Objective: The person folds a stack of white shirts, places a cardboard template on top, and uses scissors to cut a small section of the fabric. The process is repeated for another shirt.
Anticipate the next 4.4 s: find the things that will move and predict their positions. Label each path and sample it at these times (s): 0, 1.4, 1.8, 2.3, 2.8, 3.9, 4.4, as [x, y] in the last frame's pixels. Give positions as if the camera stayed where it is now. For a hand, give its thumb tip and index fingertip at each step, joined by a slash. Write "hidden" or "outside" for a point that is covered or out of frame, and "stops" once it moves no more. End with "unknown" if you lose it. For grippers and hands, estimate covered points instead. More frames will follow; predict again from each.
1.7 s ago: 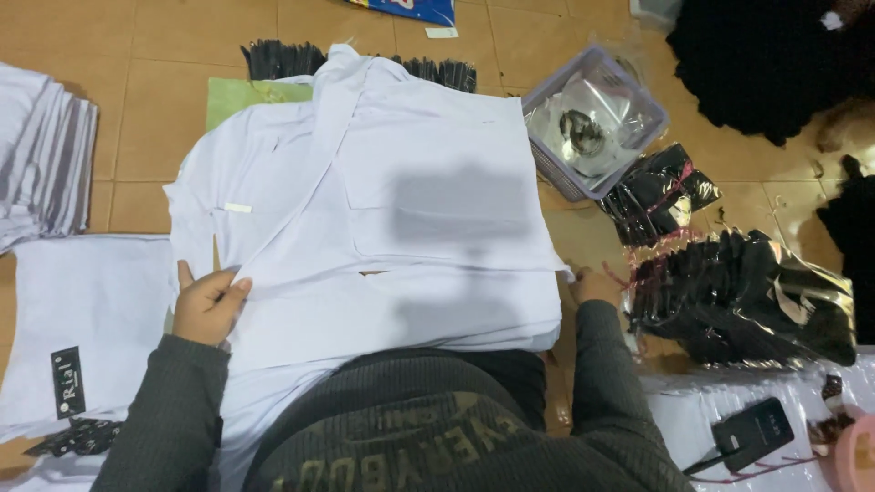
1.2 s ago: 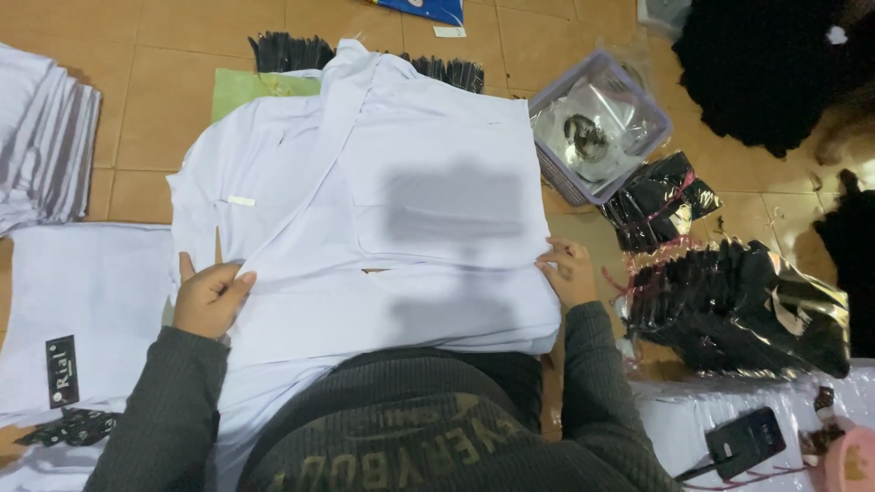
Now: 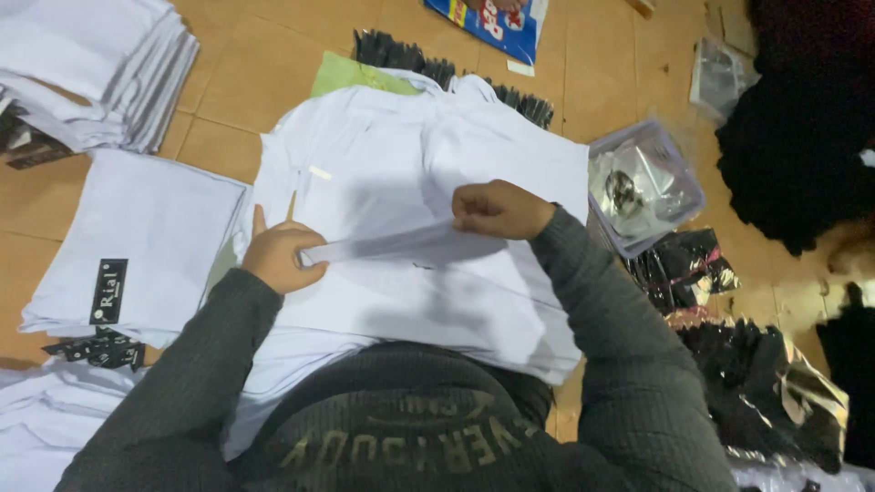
white long-sleeved shirt: [403, 239] [453, 263] [465, 259] [454, 254] [473, 256] [440, 253] [438, 258]
left hand: [326, 263]/[324, 249] [456, 280]/[468, 266] [465, 329]/[484, 283] [464, 336]/[487, 284] stops
right hand: [457, 230]/[459, 223] [587, 285]/[581, 295] [623, 294]/[618, 298] [585, 301]/[583, 296] [559, 292]/[575, 270] [555, 293]/[555, 282] [574, 321]/[566, 315]

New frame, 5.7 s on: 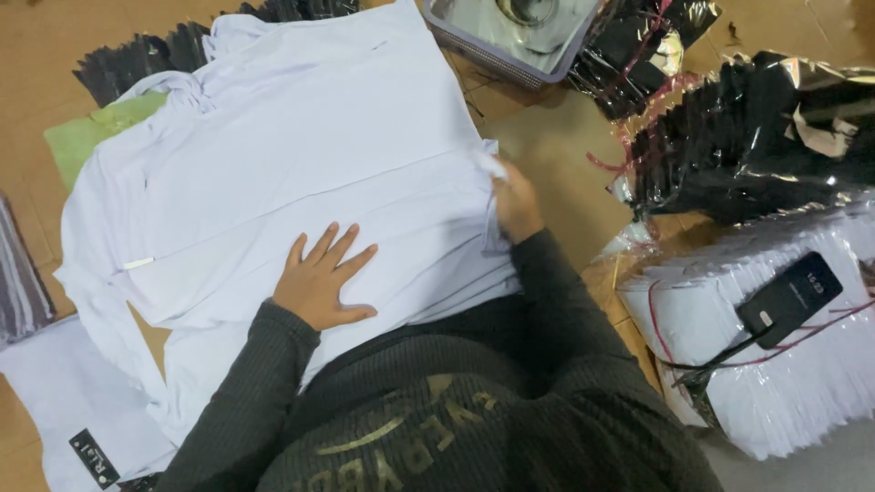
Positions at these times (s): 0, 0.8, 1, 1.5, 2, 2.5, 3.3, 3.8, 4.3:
white long-sleeved shirt: [331, 230] [353, 231] [353, 233] [339, 237] [336, 239] [351, 237] [348, 239] [337, 241] [335, 236]
black-handled scissors: hidden hidden hidden hidden hidden hidden [582, 227] [586, 225] [646, 199]
brown cardboard sheet: [558, 161] [558, 161] [558, 161] [558, 161] [558, 161] [562, 179] [542, 161] stops
left hand: [376, 315]/[374, 251] [376, 315]/[376, 252] [379, 313]/[380, 250] [374, 308]/[358, 271] [387, 293]/[381, 283] [388, 279]/[388, 271] [371, 277]/[380, 271] [366, 267]/[373, 253] [380, 284]/[381, 271]
right hand: [499, 175]/[496, 163] [539, 184]/[534, 152] [500, 191]/[494, 142] [555, 183]/[558, 147] [598, 210]/[597, 208] [578, 250]/[581, 265] [590, 222]/[589, 229] [582, 231]/[596, 238] [640, 193]/[651, 200]

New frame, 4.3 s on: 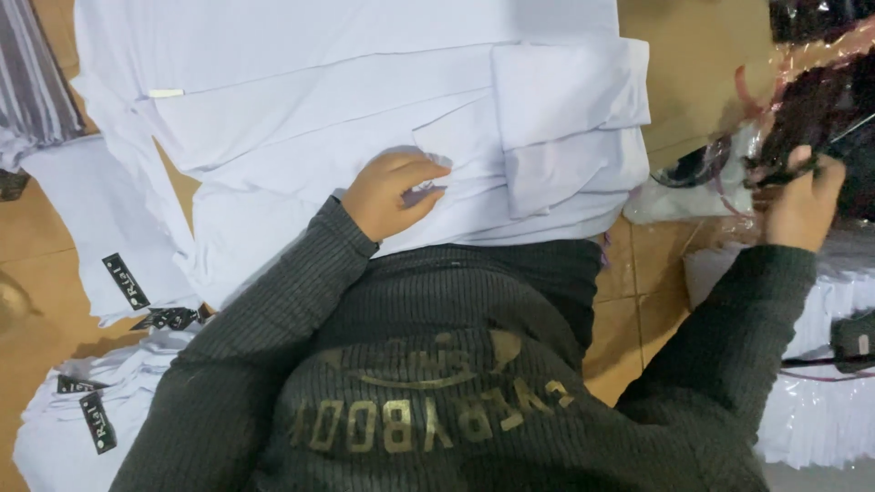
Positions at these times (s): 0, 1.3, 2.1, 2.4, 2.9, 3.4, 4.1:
black-handled scissors: [800, 164] [470, 192] [483, 176] [468, 178] [462, 159] [474, 145] [469, 226]
left hand: [442, 189]/[448, 174] [425, 166]/[425, 168] [428, 179]/[432, 176] [428, 173]/[434, 172] [427, 175]/[433, 177] [421, 169]/[425, 173] [423, 167]/[423, 170]
right hand: [798, 153]/[805, 166] [488, 222]/[487, 190] [493, 206]/[497, 176] [443, 192]/[469, 168] [439, 174]/[453, 156] [457, 163]/[465, 144] [463, 233]/[466, 254]

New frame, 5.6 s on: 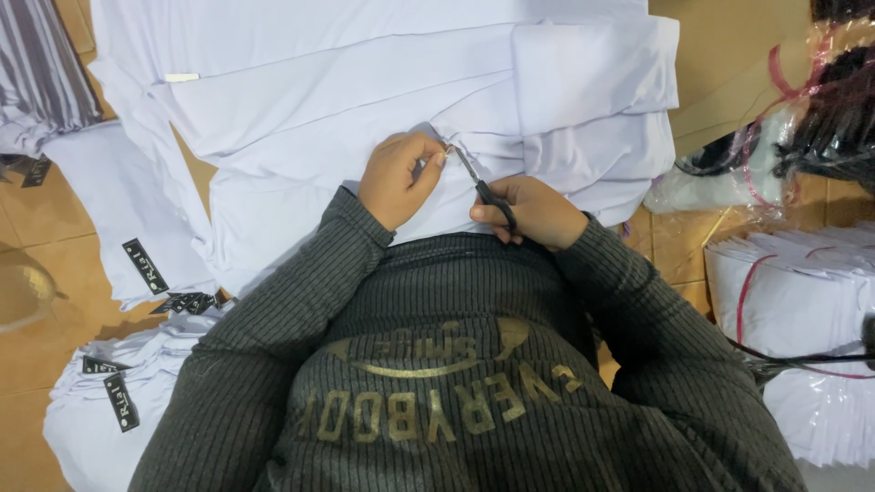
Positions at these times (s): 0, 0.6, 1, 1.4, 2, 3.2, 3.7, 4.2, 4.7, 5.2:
black-handled scissors: [483, 187] [485, 189] [484, 190] [481, 180] [518, 200] [492, 182] [481, 191] [472, 187] [497, 182] [532, 151]
left hand: [440, 155]/[440, 158] [451, 147]/[451, 142] [448, 152]/[449, 149] [446, 156]/[450, 157] [442, 149]/[445, 146] [439, 147]/[439, 146] [447, 150]/[450, 149] [443, 152]/[444, 155] [435, 154]/[438, 155] [436, 174]/[442, 174]
right hand: [465, 213]/[473, 217] [468, 212]/[473, 216] [469, 211]/[471, 216] [463, 203]/[472, 213] [503, 230]/[515, 236] [476, 204]/[484, 219] [465, 208]/[473, 229] [457, 203]/[462, 215] [491, 195]/[489, 215] [522, 186]/[515, 189]

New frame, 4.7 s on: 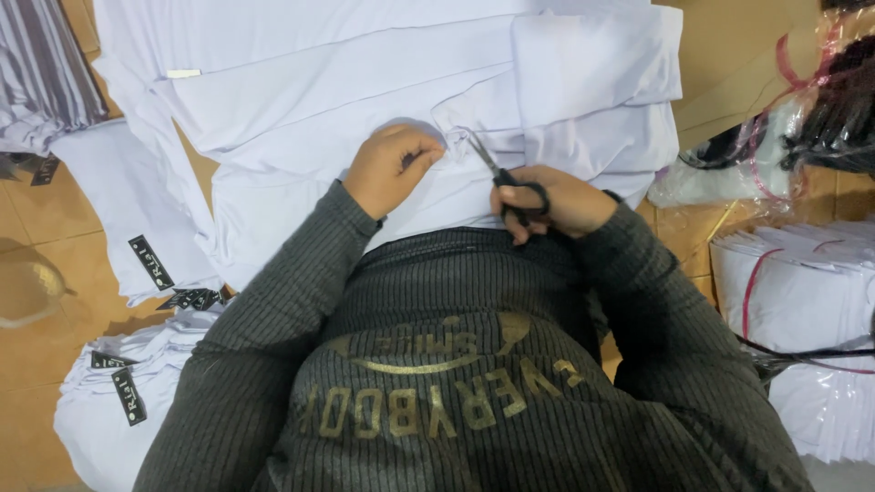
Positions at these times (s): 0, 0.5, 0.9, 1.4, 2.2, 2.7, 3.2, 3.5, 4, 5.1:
black-handled scissors: [500, 176] [536, 145] [534, 128] [487, 146] [505, 199] [495, 220] [546, 185] [485, 193] [539, 176] [699, 157]
left hand: [438, 149]/[441, 150] [440, 169]/[445, 169] [420, 151]/[424, 146] [434, 153]/[433, 144] [447, 170]/[451, 163] [461, 189]/[463, 186] [457, 181]/[466, 175] [452, 179]/[460, 160] [467, 179]/[468, 142] [423, 162]/[430, 114]
right hand: [494, 190]/[493, 210] [525, 180]/[518, 184] [498, 169]/[499, 156] [447, 182]/[460, 144] [497, 212]/[490, 192] [518, 220]/[496, 205] [504, 197]/[522, 177] [479, 201]/[476, 182] [484, 185]/[512, 169] [701, 161]/[717, 172]

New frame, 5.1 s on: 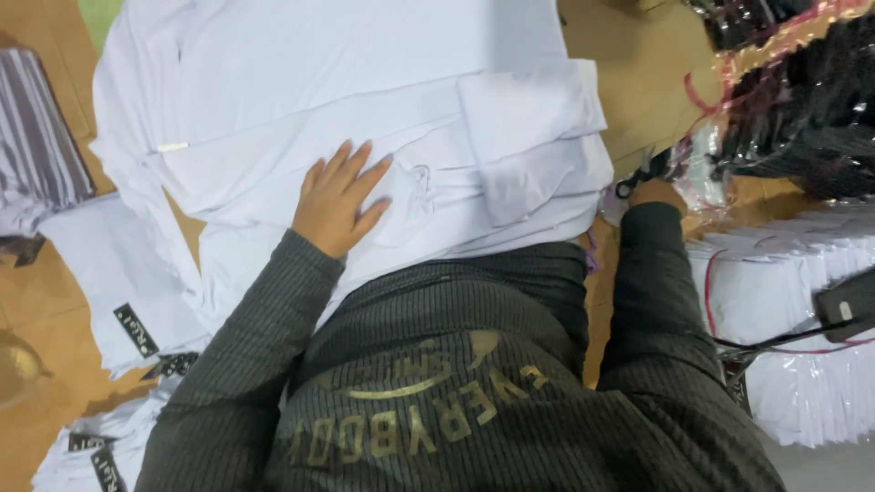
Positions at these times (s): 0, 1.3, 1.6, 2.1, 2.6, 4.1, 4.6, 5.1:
white long-sleeved shirt: [383, 150] [383, 150] [387, 168] [386, 164] [385, 160] [378, 151] [386, 149] [403, 143]
black-handled scissors: [637, 180] [659, 174] [659, 174] [659, 174] [659, 174] [659, 174] [659, 174] hidden
left hand: [385, 205]/[387, 164] [400, 238]/[375, 156] stops
right hand: [639, 184]/[655, 191] [497, 152]/[505, 132] [423, 169]/[422, 156] [604, 91]/[625, 59] [595, 104]/[593, 117] [565, 94]/[553, 75] [609, 98]/[596, 89] [644, 99]/[637, 94]

